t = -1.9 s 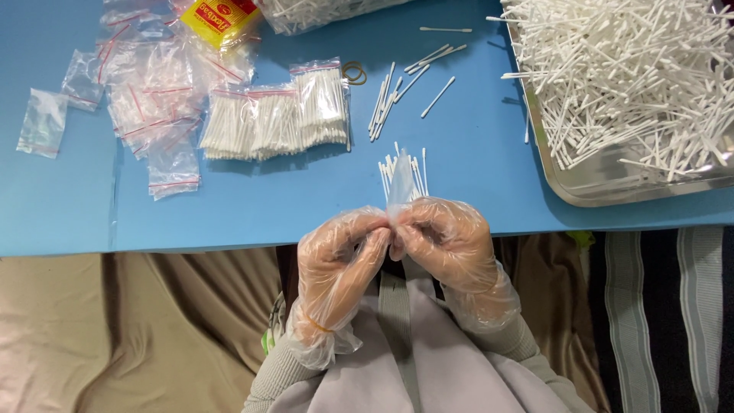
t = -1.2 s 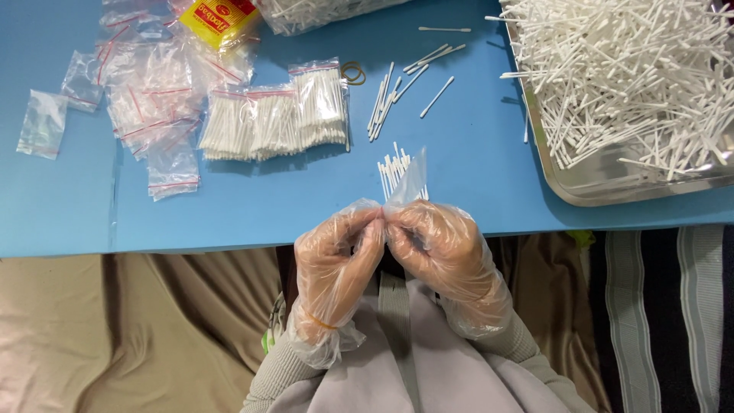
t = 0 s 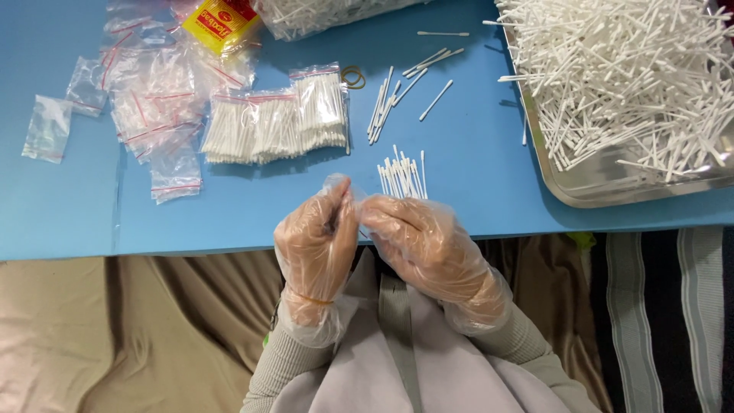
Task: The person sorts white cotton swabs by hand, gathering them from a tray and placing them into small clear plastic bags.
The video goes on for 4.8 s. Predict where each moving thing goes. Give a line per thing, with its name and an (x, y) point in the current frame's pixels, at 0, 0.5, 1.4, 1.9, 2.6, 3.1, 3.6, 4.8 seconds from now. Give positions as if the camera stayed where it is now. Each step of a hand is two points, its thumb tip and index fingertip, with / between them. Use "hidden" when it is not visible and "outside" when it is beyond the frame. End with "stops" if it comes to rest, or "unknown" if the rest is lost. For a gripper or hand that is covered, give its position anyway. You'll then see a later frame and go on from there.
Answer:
small clear zip bag: (358, 209) (372, 195) (364, 205) (366, 237) (355, 220) (353, 215) (364, 211) (361, 203)
white cotton swab: (423, 173) (423, 173) (423, 173) (423, 173) (420, 171) (422, 167) (376, 211) hidden
left hand: (340, 195)/(350, 186) (388, 214)/(363, 166) (332, 191)/(332, 168) (384, 227)/(387, 220) (392, 219)/(361, 198) (388, 216)/(357, 192) (392, 215)/(371, 182) (387, 197)/(363, 169)
right hand: (372, 221)/(355, 214) (380, 222)/(366, 205) (398, 237)/(380, 199) (372, 245)/(352, 231) (427, 161)/(434, 167) (427, 150)/(424, 153) (410, 204)/(420, 210) (416, 163)/(427, 167)

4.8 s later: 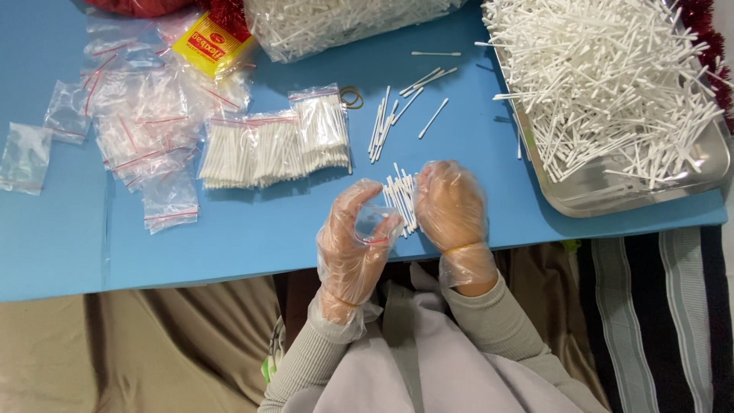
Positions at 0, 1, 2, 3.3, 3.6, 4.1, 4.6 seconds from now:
small clear zip bag: (376, 225) (398, 216) (380, 209) (374, 204) (366, 206) (368, 210) (404, 218)
white cotton swab: hidden hidden hidden hidden hidden (420, 183) (477, 204)
left hand: (402, 217)/(377, 191) (411, 211)/(397, 182) (397, 206)/(379, 180) (408, 199)/(380, 170) (396, 196)/(370, 173) (392, 200)/(369, 181) (423, 214)/(403, 190)
right hand: (418, 179)/(429, 182) (429, 189)/(424, 180) (435, 167)/(440, 147) (386, 222)/(392, 219) (420, 194)/(424, 192) (429, 189)/(430, 197) (482, 196)/(505, 192)

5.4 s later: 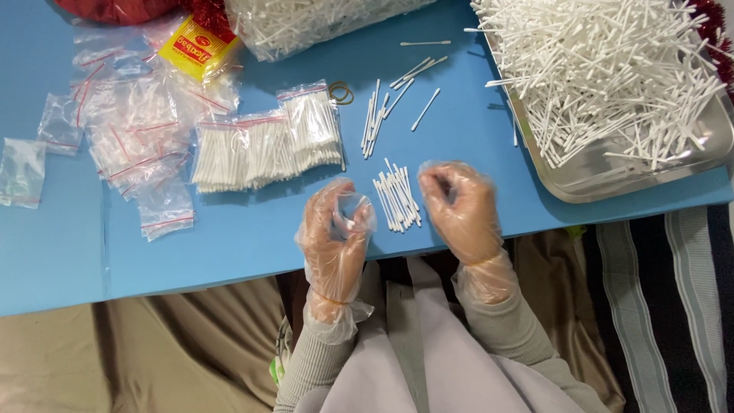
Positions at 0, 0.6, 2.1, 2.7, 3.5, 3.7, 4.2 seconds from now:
left hand: (372, 205)/(352, 183) (359, 207)/(336, 183) (365, 203)/(347, 178) (372, 205)/(353, 178) (373, 208)/(355, 183) (363, 209)/(344, 185) (361, 209)/(344, 185)
right hand: (419, 177)/(420, 180) (407, 178)/(413, 188) (412, 174)/(416, 177) (429, 167)/(426, 148) (412, 185)/(409, 183) (399, 184)/(408, 181) (420, 175)/(419, 159)

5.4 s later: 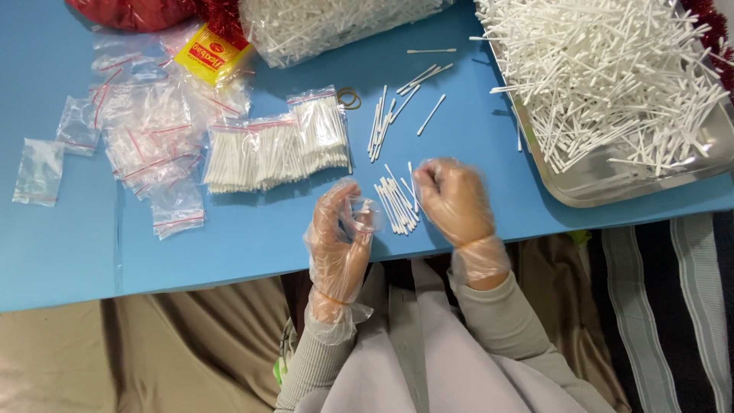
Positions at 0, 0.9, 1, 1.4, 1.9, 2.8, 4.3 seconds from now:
small clear zip bag: (361, 216) (381, 218) (383, 217) (354, 218) (352, 222) (355, 222) (372, 215)
white cotton swab: (412, 181) (412, 216) (390, 214) hidden hidden hidden hidden
left hand: (374, 208)/(356, 184) (387, 214)/(375, 189) (396, 217)/(382, 192) (368, 211)/(350, 187) (363, 215)/(345, 191) (371, 220)/(352, 194) (384, 211)/(371, 187)
right hand: (413, 176)/(418, 181) (426, 213)/(436, 205) (398, 212)/(398, 208) (407, 180)/(405, 176) (419, 177)/(418, 185) (413, 182)/(403, 181) (428, 184)/(437, 179)

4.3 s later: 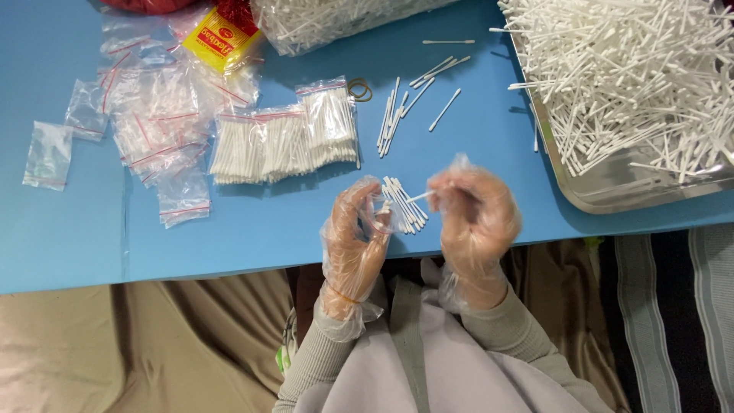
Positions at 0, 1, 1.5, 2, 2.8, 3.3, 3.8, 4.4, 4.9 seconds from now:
small clear zip bag: (380, 213) (360, 211) (363, 210) (391, 212) (361, 207) (365, 208) (389, 219) (363, 217) (356, 220)
white cotton swab: hidden hidden (430, 176) (410, 213) hidden hidden hidden hidden hidden
white cotton swab: hidden hidden (413, 189) (413, 189) (410, 171) (440, 174) (396, 214) hidden hidden
left hand: (392, 210)/(379, 185) (376, 208)/(359, 183) (378, 207)/(361, 182) (402, 213)/(387, 182) (374, 202)/(359, 179) (378, 203)/(363, 179) (400, 215)/(390, 189) (380, 208)/(361, 179) (369, 212)/(340, 181)
right hand: (439, 184)/(449, 180) (407, 189)/(415, 191) (430, 175)/(431, 149) (428, 207)/(432, 208) (415, 174)/(424, 182) (442, 164)/(448, 132) (401, 214)/(400, 214) (411, 193)/(401, 186) (414, 179)/(420, 181)

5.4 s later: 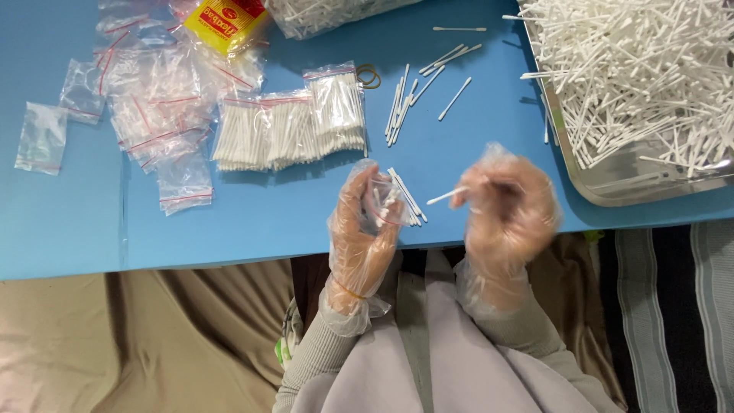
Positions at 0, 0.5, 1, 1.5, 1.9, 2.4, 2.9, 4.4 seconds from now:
small clear zip bag: (385, 202) (399, 205) (385, 212) (359, 210) (365, 211) (364, 203) (370, 203) (299, 209)
white cotton swab: (450, 194) (430, 206) hidden hidden hidden hidden hidden hidden
left hand: (399, 200)/(375, 166) (414, 213)/(393, 178) (414, 223)/(388, 183) (378, 208)/(354, 178) (387, 210)/(361, 179) (387, 200)/(360, 170) (391, 200)/(365, 168) (328, 193)/(283, 171)
right hand: (472, 176)/(485, 170) (454, 194)/(476, 192) (389, 212)/(389, 205) (393, 195)/(409, 188) (411, 178)/(420, 189) (407, 178)/(421, 183) (429, 167)/(428, 169) (343, 196)/(354, 202)

